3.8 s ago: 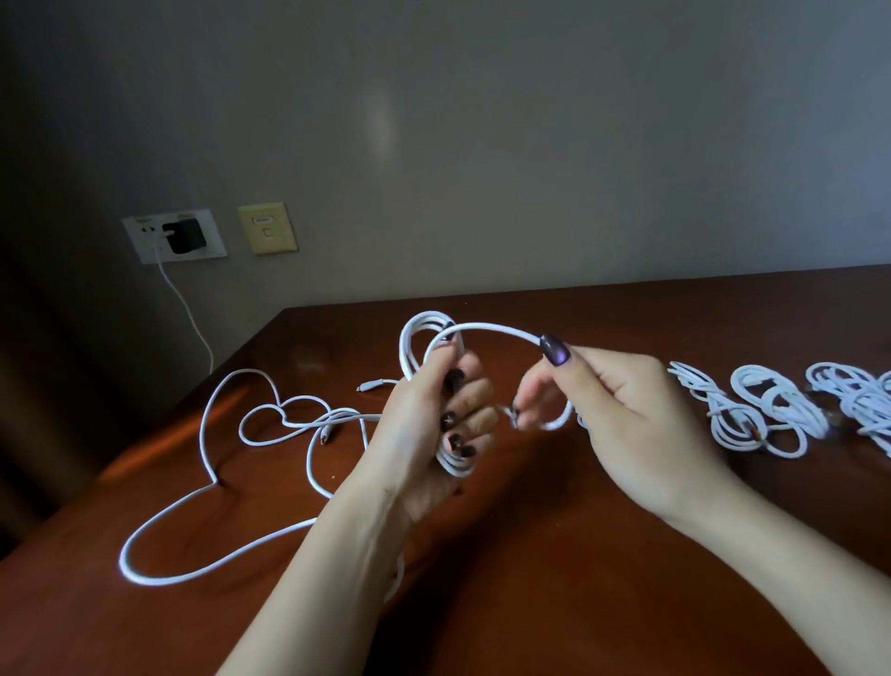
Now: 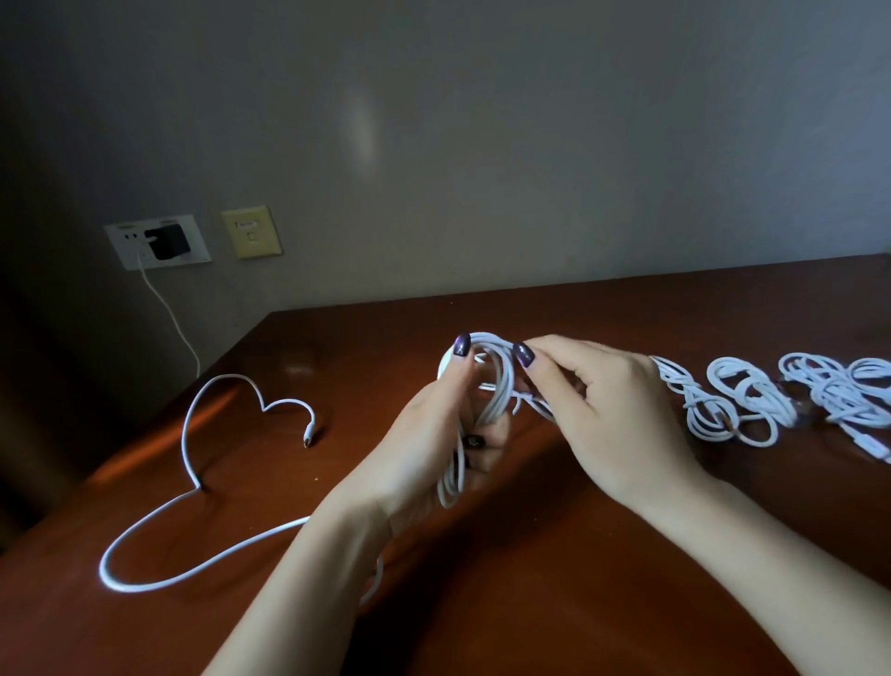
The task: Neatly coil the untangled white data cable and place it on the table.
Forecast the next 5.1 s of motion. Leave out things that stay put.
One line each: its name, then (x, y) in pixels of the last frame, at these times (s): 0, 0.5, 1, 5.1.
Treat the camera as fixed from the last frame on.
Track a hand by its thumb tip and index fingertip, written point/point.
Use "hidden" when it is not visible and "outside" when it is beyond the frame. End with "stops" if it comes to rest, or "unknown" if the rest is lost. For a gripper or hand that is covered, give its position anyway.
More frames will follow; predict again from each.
white data cable: (480, 390) (456, 376) (425, 372) hidden
left hand: (468, 324)/(516, 393) (423, 323)/(473, 338) (408, 311)/(457, 334) unknown

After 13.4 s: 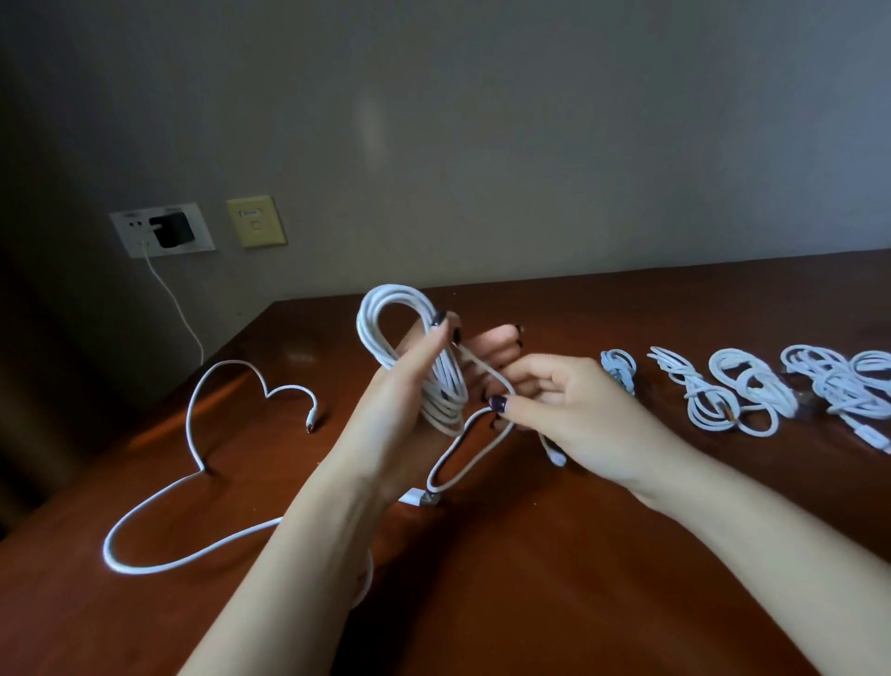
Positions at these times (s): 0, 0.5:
white data cable: (422, 351) (379, 344)
left hand: (460, 322)/(483, 325) (401, 300)/(412, 308)
right hand: (488, 402)/(475, 400) (450, 456)/(435, 374)

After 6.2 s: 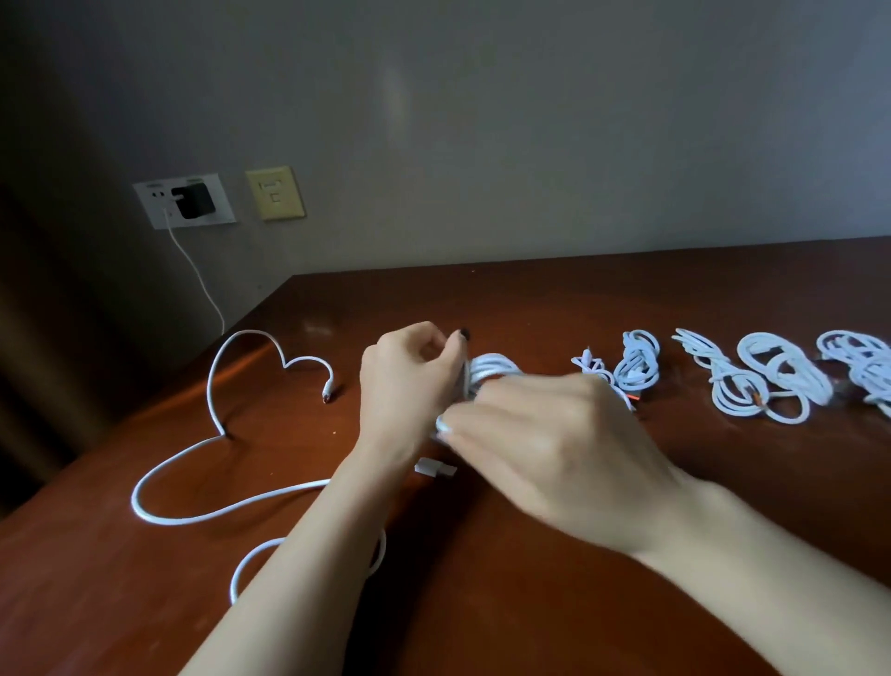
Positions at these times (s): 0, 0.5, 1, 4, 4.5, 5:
white data cable: (480, 374) (533, 400) (462, 344) (553, 362) (545, 353) (543, 350)
left hand: (456, 326)/(446, 373) (510, 330)/(491, 387) (440, 277)/(507, 325) (536, 325)/(548, 378) (530, 319)/(555, 366) (587, 364)/(590, 322)

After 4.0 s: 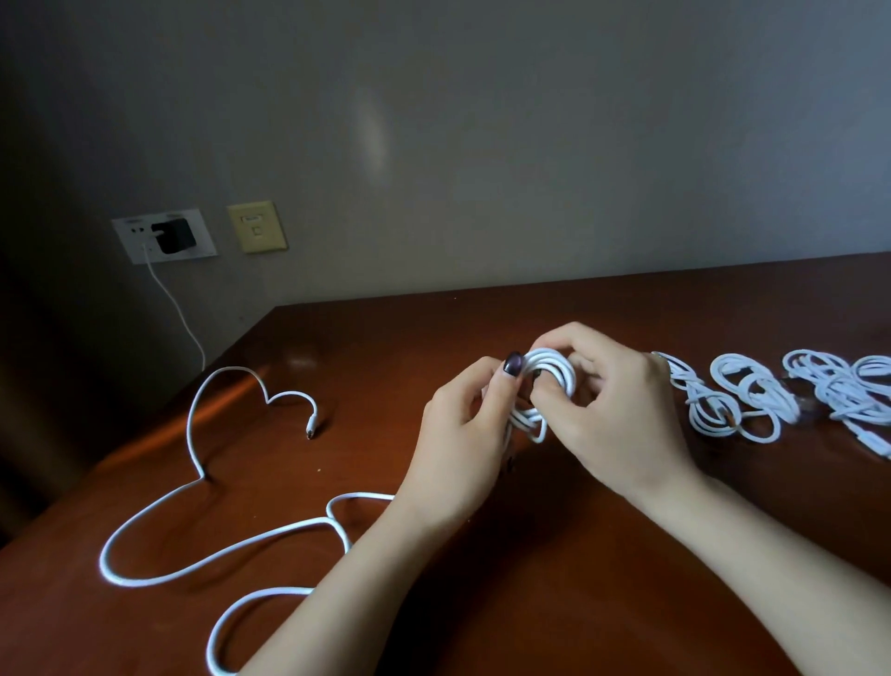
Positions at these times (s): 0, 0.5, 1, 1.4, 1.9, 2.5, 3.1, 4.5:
white data cable: (533, 393) (525, 385) (522, 382) (522, 386) (520, 380) (518, 388) (541, 398) (521, 385)
left hand: (516, 357)/(529, 408) (509, 352)/(535, 397) (565, 396)/(566, 353) (551, 405)/(551, 343) (552, 399)/(555, 342) (542, 413)/(537, 350) (543, 434)/(529, 354) (525, 427)/(533, 364)

